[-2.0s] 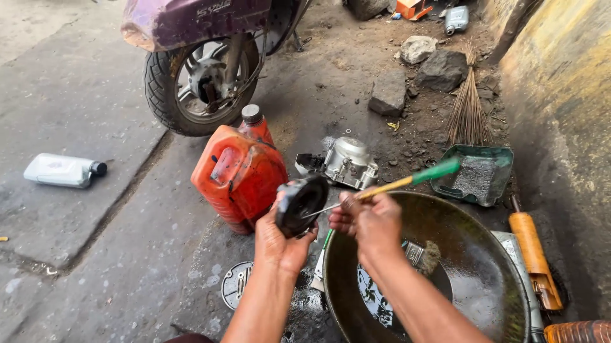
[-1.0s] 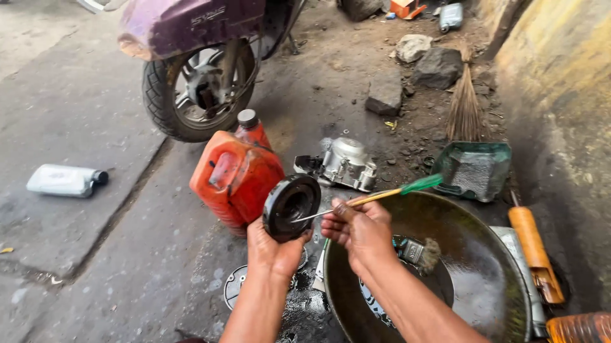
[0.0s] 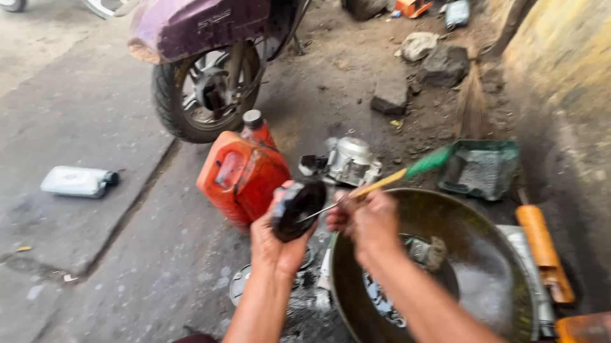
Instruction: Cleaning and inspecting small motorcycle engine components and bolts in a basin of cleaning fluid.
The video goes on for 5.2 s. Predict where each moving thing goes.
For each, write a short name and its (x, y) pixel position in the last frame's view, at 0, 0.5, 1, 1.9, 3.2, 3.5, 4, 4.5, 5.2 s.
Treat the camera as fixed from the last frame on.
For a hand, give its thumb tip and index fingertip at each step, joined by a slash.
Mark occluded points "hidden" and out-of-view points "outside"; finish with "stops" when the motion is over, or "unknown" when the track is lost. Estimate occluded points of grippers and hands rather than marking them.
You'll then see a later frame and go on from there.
round black metal engine rotor: (298, 210) (295, 204) (290, 206) (298, 203) (302, 205) (297, 205) (303, 204) (304, 203) (310, 199)
green-handled screwdriver with yellow shaft: (386, 181) (383, 183) (369, 203) (384, 196) (389, 181) (383, 188) (403, 165) (402, 167) (415, 166)
left hand: (275, 192)/(285, 183) (271, 199)/(281, 186) (273, 199)/(280, 184) (270, 194)/(280, 181) (279, 191)/(286, 179) (279, 191)/(287, 181) (283, 187)/(290, 184) (288, 186)/(291, 180) (290, 184)/(293, 176)
right hand: (340, 191)/(346, 194) (341, 192)/(345, 197) (338, 199)/(342, 204) (342, 200)/(345, 207) (344, 190)/(350, 195) (343, 190)/(347, 196) (342, 179)/(349, 184) (345, 181)/(352, 186) (354, 181)/(359, 185)

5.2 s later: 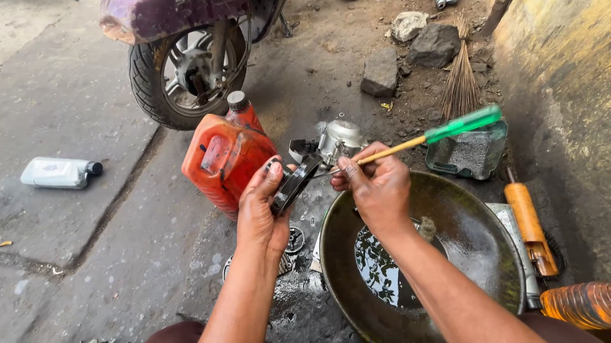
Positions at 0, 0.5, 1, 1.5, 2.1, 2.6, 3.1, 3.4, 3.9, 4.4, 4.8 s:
round black metal engine rotor: (296, 184) (294, 183) (288, 183) (285, 184) (282, 180) (287, 181) (286, 179) (285, 178) (289, 184) (283, 181) (281, 189)
green-handled screwdriver with yellow shaft: (403, 147) (405, 149) (388, 161) (390, 162) (371, 181) (396, 148) (374, 169) (396, 155) (393, 154) (373, 169) (374, 172)
left hand: (274, 169)/(278, 161) (270, 165)/(278, 159) (264, 166)/(273, 157) (264, 166)/(269, 161) (255, 166)/(266, 155) (259, 166)/(268, 153) (256, 166)/(265, 151) (261, 168)/(269, 158) (263, 169)/(269, 157) (261, 168)/(269, 152) (263, 168)/(268, 160)
right hand: (340, 164)/(346, 168) (345, 162)/(351, 165) (336, 166)/(342, 170) (336, 169)/(342, 172) (332, 178)/(339, 181) (337, 164)/(342, 168) (335, 174)/(340, 178) (337, 166)/(343, 171) (334, 168)/(340, 173) (340, 170)/(340, 177) (328, 176)/(334, 181)

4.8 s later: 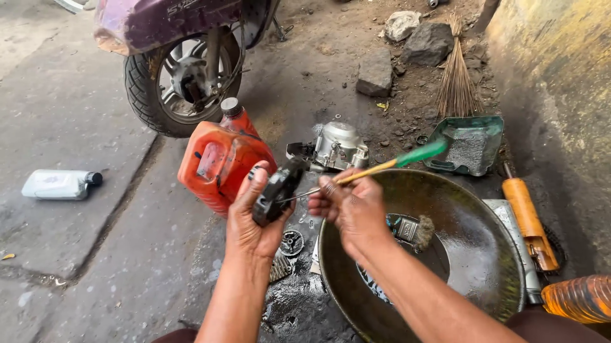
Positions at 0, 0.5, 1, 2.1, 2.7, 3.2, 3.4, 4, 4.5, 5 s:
green-handled screwdriver with yellow shaft: (370, 171) (369, 177) (370, 189) (371, 171) (362, 168) (388, 159) (373, 166) (382, 163) (379, 157) (403, 150)
right hand: (324, 177)/(330, 182) (339, 172)/(338, 178) (305, 193)/(313, 200) (312, 179)/(320, 187) (314, 181)/(323, 187) (324, 175)/(334, 182) (319, 178)/(329, 184) (323, 181)/(332, 187) (321, 176)/(329, 183) (331, 168)/(338, 174)

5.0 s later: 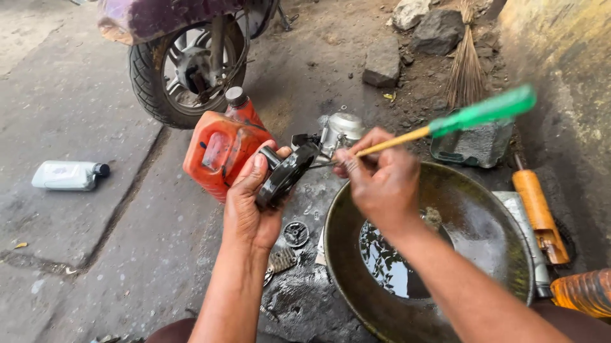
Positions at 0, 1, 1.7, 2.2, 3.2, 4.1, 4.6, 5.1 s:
round black metal engine rotor: (285, 175) (283, 176) (285, 184) (274, 180) (273, 175) (269, 163) (257, 166) (301, 190)
green-handled screwdriver with yellow shaft: (412, 136) (411, 131) (372, 160) (341, 186) (376, 162) (421, 154) (594, 162) outside
left hand: (258, 158)/(269, 144) (247, 158)/(263, 153) (258, 166)/(264, 161) (248, 171)/(257, 157) (242, 160)/(253, 149) (239, 155)/(246, 149) (235, 155)/(242, 144) unknown
right hand: (338, 156)/(344, 162) (338, 154)/(345, 160) (325, 171)/(332, 175) (316, 180)/(321, 187) (345, 159)/(351, 165) (375, 164)/(378, 165) (532, 197)/(544, 197) outside

